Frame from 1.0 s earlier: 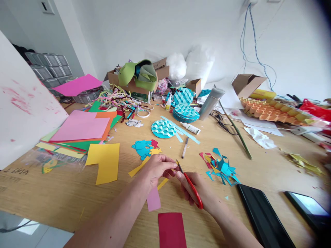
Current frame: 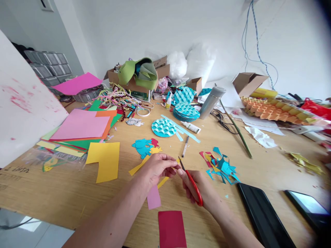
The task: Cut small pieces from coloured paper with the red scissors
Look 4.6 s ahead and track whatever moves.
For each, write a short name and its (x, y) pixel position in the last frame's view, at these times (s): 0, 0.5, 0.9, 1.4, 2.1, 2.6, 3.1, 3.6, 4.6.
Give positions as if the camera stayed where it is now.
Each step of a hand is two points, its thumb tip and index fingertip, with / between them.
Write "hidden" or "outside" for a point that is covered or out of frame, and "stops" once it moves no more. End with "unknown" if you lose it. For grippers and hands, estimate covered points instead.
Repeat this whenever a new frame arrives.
left hand: (181, 163)/(176, 163) (175, 159)/(172, 159) (175, 164)/(172, 164) (176, 168)/(174, 168) (175, 168)/(173, 169) (175, 168)/(173, 169) (175, 167)/(173, 167) (178, 164)/(173, 166) (179, 159)/(175, 160)
right hand: (174, 170)/(184, 188) (179, 169)/(187, 191) (176, 176)/(185, 196) (175, 177)/(186, 196) (174, 179)/(187, 196) (173, 180)/(188, 197) (174, 178)/(188, 194) (174, 176)/(188, 192) (176, 170)/(182, 191)

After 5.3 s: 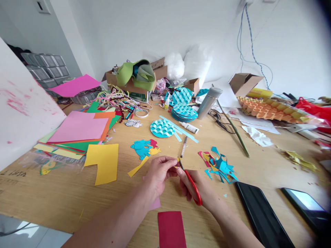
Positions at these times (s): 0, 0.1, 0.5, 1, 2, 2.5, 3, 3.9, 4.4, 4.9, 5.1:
red scissors: (190, 180) (190, 180) (189, 180) (189, 180) (189, 179) (190, 180) (191, 177) (194, 174) (192, 179) stops
right hand: (174, 169)/(183, 190) (174, 169)/(183, 190) (174, 169)/(182, 189) (173, 169)/(183, 188) (174, 170)/(182, 187) (174, 170)/(183, 188) (177, 167)/(181, 184) (184, 170)/(183, 173) (177, 171)/(183, 187) (175, 172)/(182, 190) (175, 173)/(182, 190)

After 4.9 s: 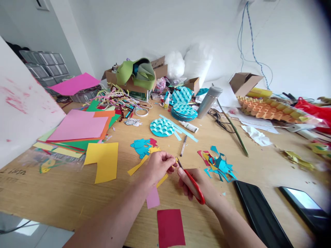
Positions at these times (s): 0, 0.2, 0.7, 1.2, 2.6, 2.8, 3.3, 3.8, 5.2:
red scissors: (190, 179) (190, 179) (190, 179) (188, 179) (204, 161) (256, 160) (229, 160) (207, 160) (205, 243)
small yellow paper piece: (176, 160) (176, 160) (176, 160) (176, 159) (195, 138) hidden hidden hidden hidden
dark red paper square: (171, 227) (171, 227) (171, 227) (171, 227) (171, 227) (171, 227) (171, 227) (171, 227) (178, 208)
left hand: (176, 159)/(177, 163) (176, 160)/(176, 163) (177, 160)/(177, 163) (176, 160)/(177, 163) (194, 141)/(194, 144) (211, 157)/(211, 160) (187, 148)/(190, 146) (156, 177)/(161, 175) (149, 172)/(159, 172)
right hand: (174, 170)/(182, 188) (174, 171)/(182, 189) (173, 170)/(182, 188) (172, 170)/(182, 186) (200, 156)/(205, 168) (252, 146)/(238, 159) unknown

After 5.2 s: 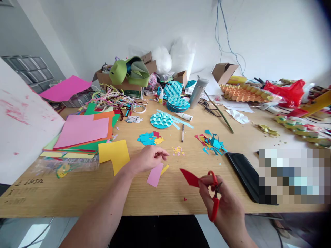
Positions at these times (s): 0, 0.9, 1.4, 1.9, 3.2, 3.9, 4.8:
red scissors: (215, 194) (195, 192) (197, 229) (199, 172) (193, 142) (191, 146) (184, 156)
dark red paper square: (190, 178) (163, 145) (159, 143) (159, 142) (176, 142) (171, 139) (163, 138)
left hand: (160, 158)/(169, 157) (164, 143)/(165, 145) (161, 142)/(162, 143) (160, 141)/(161, 141) (177, 139)/(177, 147) (173, 138)/(170, 145) (165, 134)/(164, 134)
right hand: (201, 183)/(202, 186) (187, 184)/(180, 179) (199, 219)/(195, 227) (196, 169)/(187, 163) (182, 140)/(184, 145) (179, 145)/(179, 149) (175, 149)/(177, 167)

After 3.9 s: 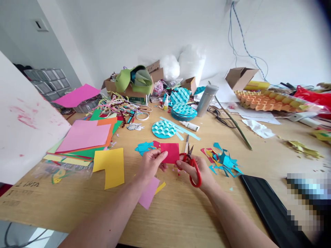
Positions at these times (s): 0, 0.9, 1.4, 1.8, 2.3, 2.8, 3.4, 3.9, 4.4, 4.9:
red scissors: (191, 164) (182, 176) stops
dark red paper square: (169, 153) (160, 150) (162, 151) stops
left hand: (170, 152)/(167, 159) (161, 147)/(162, 146) (164, 149)/(165, 149) (165, 151)/(166, 148) (170, 156)/(167, 149) (169, 157)/(167, 151) (170, 157)/(166, 150) (170, 157)/(167, 151) (170, 156)/(168, 151) (167, 153)/(169, 153)
right hand: (176, 161)/(178, 166) (171, 166)/(173, 187) (168, 169)/(174, 186) (168, 167)/(175, 184) (168, 168)/(174, 184) (167, 168)/(175, 184) stops

